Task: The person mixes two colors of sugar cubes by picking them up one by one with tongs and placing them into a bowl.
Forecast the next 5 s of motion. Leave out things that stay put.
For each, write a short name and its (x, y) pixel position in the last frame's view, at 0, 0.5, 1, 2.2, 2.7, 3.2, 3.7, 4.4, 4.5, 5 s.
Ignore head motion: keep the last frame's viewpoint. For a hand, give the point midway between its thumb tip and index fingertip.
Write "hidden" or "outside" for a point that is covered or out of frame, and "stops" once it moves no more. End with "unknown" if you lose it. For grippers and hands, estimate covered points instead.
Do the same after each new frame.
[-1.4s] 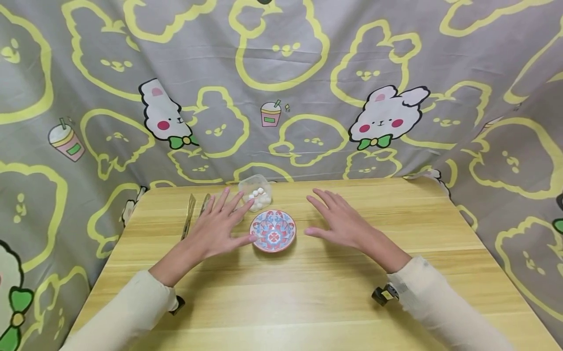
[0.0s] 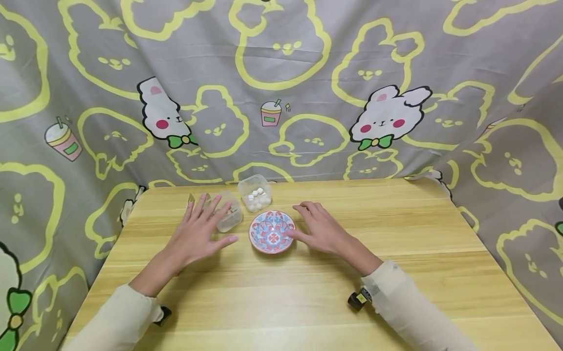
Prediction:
metal tongs: (189, 228) (189, 228) (189, 228) (189, 228) (189, 228) (189, 228) (190, 230) (189, 230) (188, 231) (178, 224)

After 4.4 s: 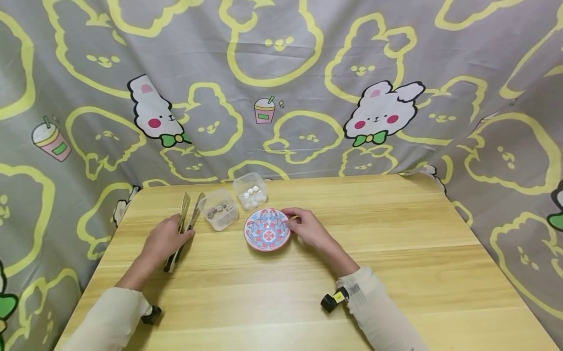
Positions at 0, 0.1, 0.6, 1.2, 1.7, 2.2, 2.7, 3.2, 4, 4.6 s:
metal tongs: (182, 229) (180, 230) (170, 224) (165, 220) (159, 213) (164, 207) (168, 204) (173, 204) (186, 204) (188, 204)
left hand: (186, 225) (183, 224) (175, 219) (172, 215) (166, 210) (176, 205) (183, 201) (187, 203) (195, 211) (194, 215)

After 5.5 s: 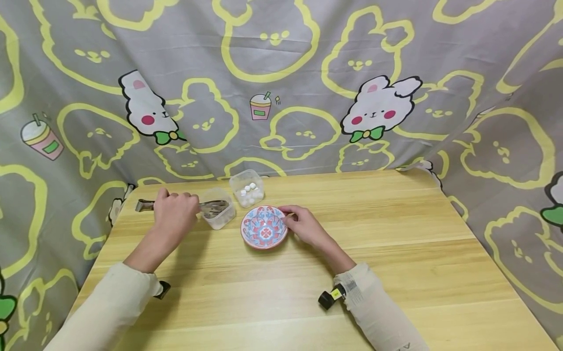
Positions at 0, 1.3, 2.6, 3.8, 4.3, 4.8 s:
metal tongs: (183, 206) (173, 205) (211, 221) (200, 211) (185, 205) (173, 199)
brown sugar cube: (222, 207) (220, 198) (258, 220) (264, 231) stops
left hand: (192, 214) (182, 203) (222, 219) (213, 209) (198, 200) (185, 194)

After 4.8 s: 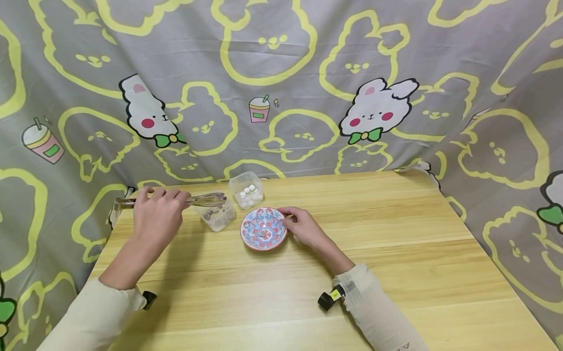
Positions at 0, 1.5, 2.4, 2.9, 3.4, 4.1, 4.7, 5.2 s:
metal tongs: (172, 201) (185, 200) (184, 200) (174, 199) (172, 198) (195, 202) (208, 210) (204, 208)
brown sugar cube: hidden hidden (222, 210) (221, 208) (224, 202) (246, 207) (257, 232) (257, 232)
left hand: (185, 196) (195, 214) (193, 210) (184, 207) (186, 199) (208, 204) (221, 213) (216, 208)

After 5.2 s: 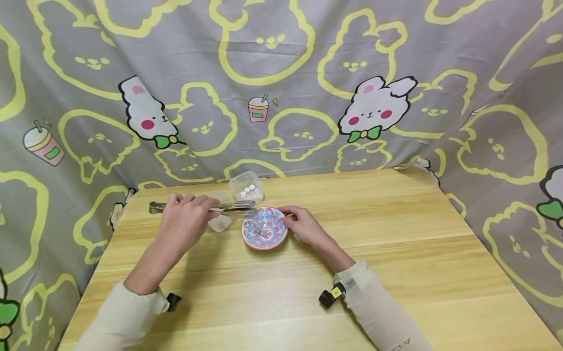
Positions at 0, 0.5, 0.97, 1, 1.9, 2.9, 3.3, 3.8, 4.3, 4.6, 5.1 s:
metal tongs: (204, 208) (186, 199) (169, 195) (168, 195) (191, 193) (195, 194) (190, 194) (180, 191) (184, 192) (197, 197) (214, 201)
brown sugar cube: hidden hidden hidden hidden hidden (217, 215) (217, 215) (221, 208) (232, 202) (245, 208) (257, 216)
left hand: (217, 208) (198, 196) (182, 193) (181, 193) (191, 198) (199, 204) (192, 201) (184, 191) (192, 190) (206, 195) (221, 201)

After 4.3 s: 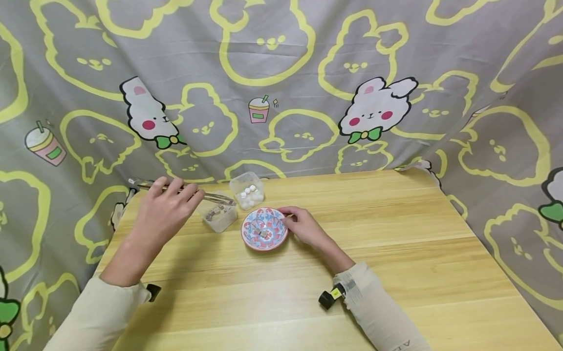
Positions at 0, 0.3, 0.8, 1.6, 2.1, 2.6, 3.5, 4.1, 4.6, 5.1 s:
metal tongs: (184, 192) (197, 197) (214, 202) (198, 197) (186, 194) (182, 195) (194, 195) (198, 193) stops
brown sugar cube: (232, 203) (245, 209) (257, 217) (262, 227) stops
left hand: (193, 190) (206, 195) (221, 202) (207, 193) (194, 191) (187, 193) (191, 197) (204, 194) stops

